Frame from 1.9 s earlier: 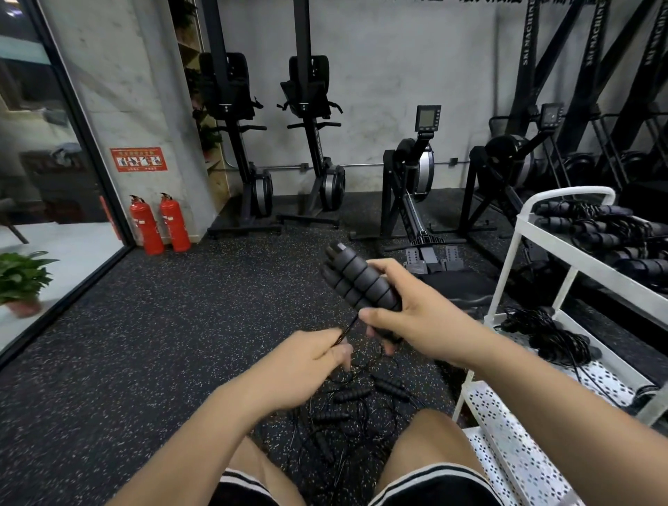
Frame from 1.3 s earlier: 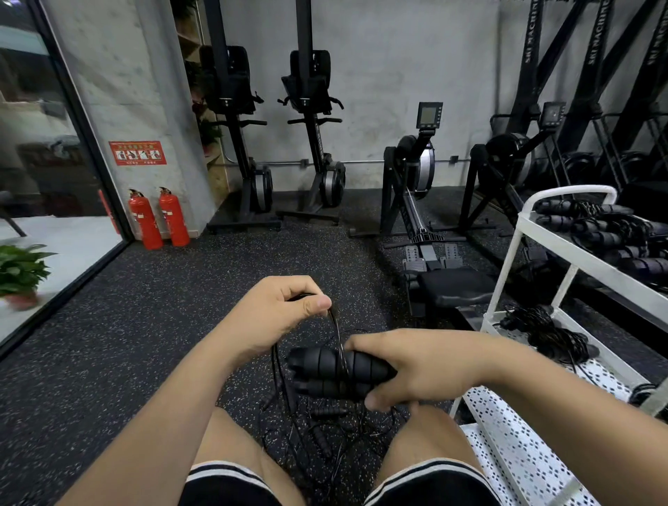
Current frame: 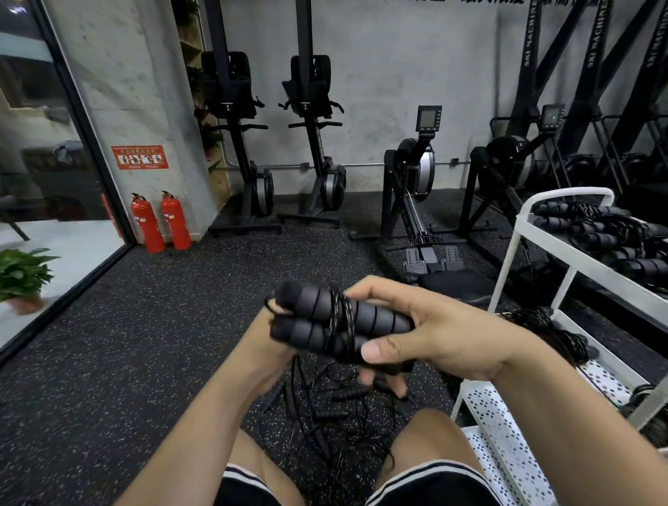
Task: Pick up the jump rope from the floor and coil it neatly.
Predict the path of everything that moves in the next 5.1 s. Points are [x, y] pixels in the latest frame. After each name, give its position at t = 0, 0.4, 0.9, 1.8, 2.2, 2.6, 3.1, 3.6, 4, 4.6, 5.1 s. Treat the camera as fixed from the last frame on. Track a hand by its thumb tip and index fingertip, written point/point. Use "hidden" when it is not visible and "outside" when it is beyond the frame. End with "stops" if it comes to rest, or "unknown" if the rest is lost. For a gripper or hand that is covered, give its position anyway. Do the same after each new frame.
black jump rope with foam handles: [340, 324] [361, 302] [362, 422] [377, 335] [363, 381] [359, 479] [354, 384] [358, 351] [352, 354] [388, 313] [428, 264]
left hand: [335, 311]/[336, 318] [347, 358]/[341, 379] [363, 411]/[342, 415] [352, 386]/[359, 417] [366, 417]/[362, 439] [374, 438]/[348, 435] [318, 389]/[338, 431] [351, 393]/[361, 418] [356, 405]/[356, 429] [334, 395]/[352, 386] [263, 364]/[277, 375]
right hand: [367, 355]/[344, 315] [367, 333]/[381, 311] [378, 438]/[367, 409] [393, 367]/[406, 342] [376, 399]/[378, 368] [385, 445]/[377, 434] [384, 427]/[387, 381] [366, 373]/[392, 350] [357, 388]/[390, 348] [376, 348]/[390, 284] [414, 300]/[439, 237]

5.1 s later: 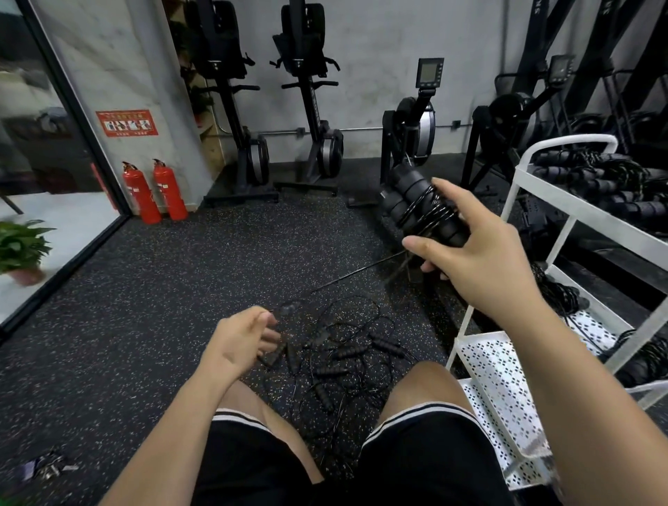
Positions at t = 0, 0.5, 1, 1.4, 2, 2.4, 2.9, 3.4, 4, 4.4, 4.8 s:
black jump rope with foam handles: [424, 212] [389, 229] [365, 234] [366, 226] [390, 267] [361, 349] [350, 275] [362, 235] [394, 204] [387, 213] [382, 209]
left hand: [262, 317]/[276, 327] [250, 332]/[255, 336] [329, 289]/[354, 274] [369, 289]/[369, 294] [344, 298]/[334, 319] [352, 301]/[337, 308] [325, 290]/[328, 316] [342, 271]/[366, 292] [327, 321]/[341, 275] [294, 266]/[315, 280] [288, 297]/[298, 287]
right hand: [408, 243]/[434, 179] [378, 262]/[395, 192] [354, 266]/[368, 200] [356, 259]/[372, 193] [385, 299]/[394, 251] [383, 379]/[362, 330] [355, 310]/[353, 248] [367, 258]/[366, 232] [390, 230]/[396, 200] [382, 240]/[390, 206] [376, 237]/[386, 203]

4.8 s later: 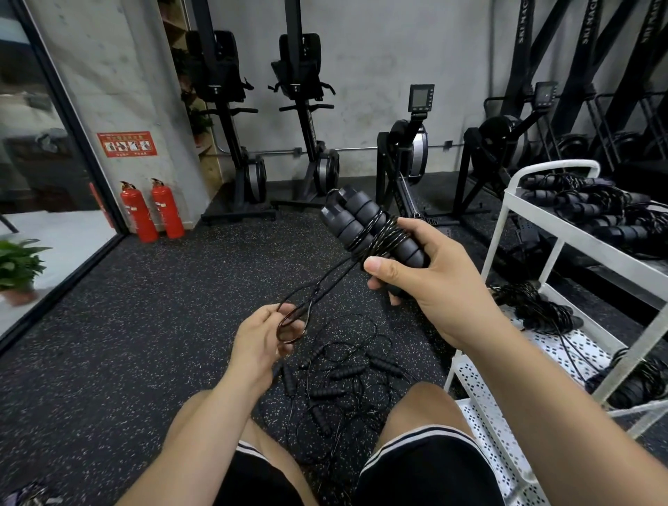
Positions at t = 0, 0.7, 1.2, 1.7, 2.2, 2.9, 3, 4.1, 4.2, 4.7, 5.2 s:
black jump rope with foam handles: [376, 234] [381, 232] [366, 236] [378, 220] [363, 233] [353, 244] [358, 241] [331, 343] [329, 325] [358, 298] [381, 266]
left hand: [284, 319]/[294, 309] [299, 305]/[303, 320] [302, 353]/[319, 334] [321, 348]/[316, 356] [292, 332]/[300, 344] [349, 296]/[359, 310] [348, 298]/[362, 313] [334, 287]/[328, 295] [332, 289]/[329, 300] [334, 324]/[338, 334] [360, 317]/[357, 336]
right hand: [370, 263]/[379, 230] [373, 261]/[384, 225] [362, 269]/[370, 225] [372, 252]/[382, 214] [359, 271]/[369, 223] [347, 274]/[358, 232] [353, 271]/[365, 228] [353, 371]/[349, 319] [350, 358]/[352, 308] [349, 345]/[359, 264] [353, 274]/[387, 263]

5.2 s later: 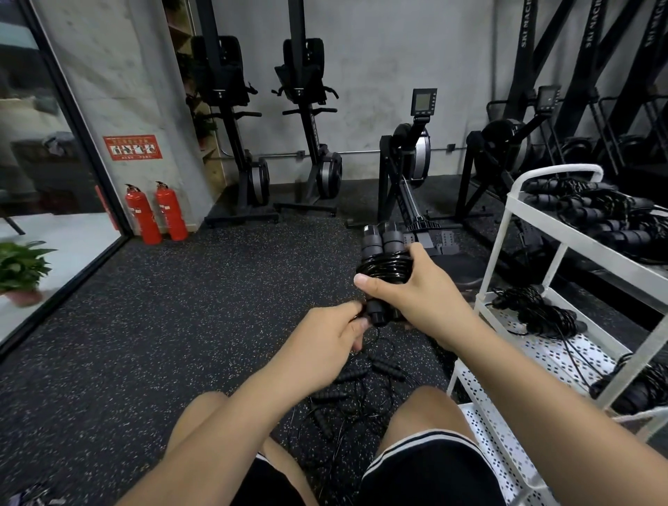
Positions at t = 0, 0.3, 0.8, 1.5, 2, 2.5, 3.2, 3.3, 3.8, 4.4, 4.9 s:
black jump rope with foam handles: [384, 269] [390, 264] [382, 281] [374, 277] [370, 276] [379, 268] [364, 255] [362, 257] [354, 257] [350, 260] [376, 261]
left hand: [363, 320]/[360, 339] [364, 315]/[367, 343] [332, 296]/[343, 305] [352, 296]/[352, 290] [352, 303]/[359, 318] [340, 296]/[349, 318] [349, 302]/[333, 308] [344, 304]/[330, 306] [341, 309]/[336, 304] [343, 315]/[339, 303] [354, 289]/[342, 278]
right hand: [356, 277]/[390, 266] [361, 269]/[402, 261] [355, 298]/[391, 274] [380, 266]/[385, 255] [356, 287]/[355, 267] [352, 284]/[383, 258] [331, 265]/[376, 240] [330, 277]/[369, 240] [326, 280]/[365, 242] [323, 285]/[365, 246] [351, 273]/[375, 257]

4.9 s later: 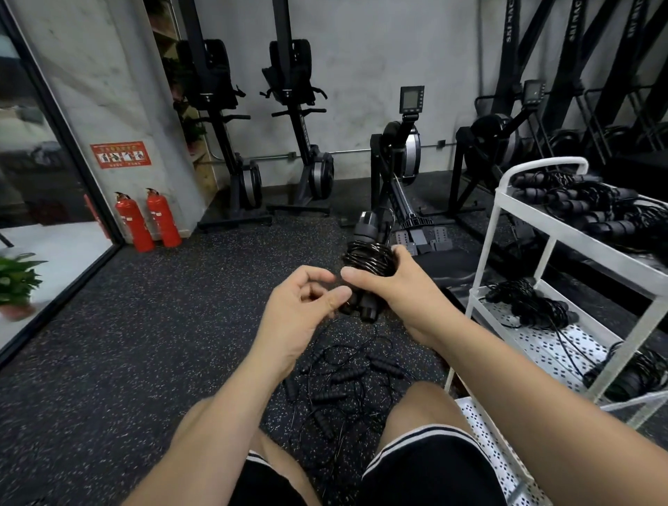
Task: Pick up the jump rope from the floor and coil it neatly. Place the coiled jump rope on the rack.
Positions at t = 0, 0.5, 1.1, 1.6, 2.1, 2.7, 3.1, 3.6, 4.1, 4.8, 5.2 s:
black jump rope with foam handles: [367, 262] [445, 288] [566, 315] [584, 339] [584, 345] [584, 345] hidden hidden hidden hidden hidden
black jump rope with foam handles: [323, 424] [323, 424] [323, 424] [323, 424] [323, 424] [323, 424] [323, 424] [323, 424] [332, 422] [359, 351] [362, 308]
left hand: [345, 290]/[333, 280] [422, 297]/[419, 288] [548, 339]/[541, 307] [563, 342]/[568, 342] [525, 347]/[534, 328] [365, 333]/[369, 334] [335, 389]/[335, 385] [337, 416]/[316, 426] [340, 423]/[336, 432] [349, 363]/[347, 345] [338, 324]/[341, 321]
right hand: [341, 275]/[366, 258] [426, 279]/[439, 289] [546, 311]/[562, 316] [561, 333]/[591, 338] [531, 314]/[538, 298] [416, 332]/[413, 333] [397, 373]/[395, 374] [378, 404]/[376, 407] [353, 399]/[355, 403] [362, 347]/[365, 355] [361, 296]/[363, 303]

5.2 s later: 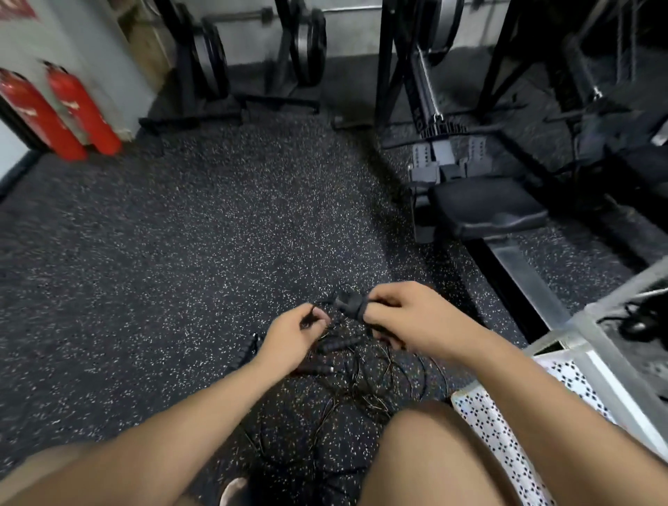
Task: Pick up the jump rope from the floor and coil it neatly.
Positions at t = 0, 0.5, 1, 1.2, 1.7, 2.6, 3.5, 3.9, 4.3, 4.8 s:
black jump rope with foam handles: [365, 312] [424, 220] [320, 320] [299, 334] [333, 312] [378, 268] [330, 303] [414, 256] [427, 260] [331, 315]
left hand: [323, 323]/[327, 321] [307, 313]/[319, 323] [267, 251]/[285, 263] [231, 227]/[251, 240] [221, 260]/[258, 271] [301, 338]/[310, 340] [257, 288]/[280, 292] [331, 427]/[355, 413] [334, 403]/[342, 411] [265, 288]/[281, 296]
right hand: [365, 312]/[370, 326] [390, 194]/[382, 196] [293, 332]/[283, 306] [273, 360]/[291, 345] [295, 334]/[302, 327] [332, 278]/[331, 252] [283, 333]/[292, 313] [365, 249]/[383, 236] [382, 250]/[397, 240] [287, 328]/[287, 307]

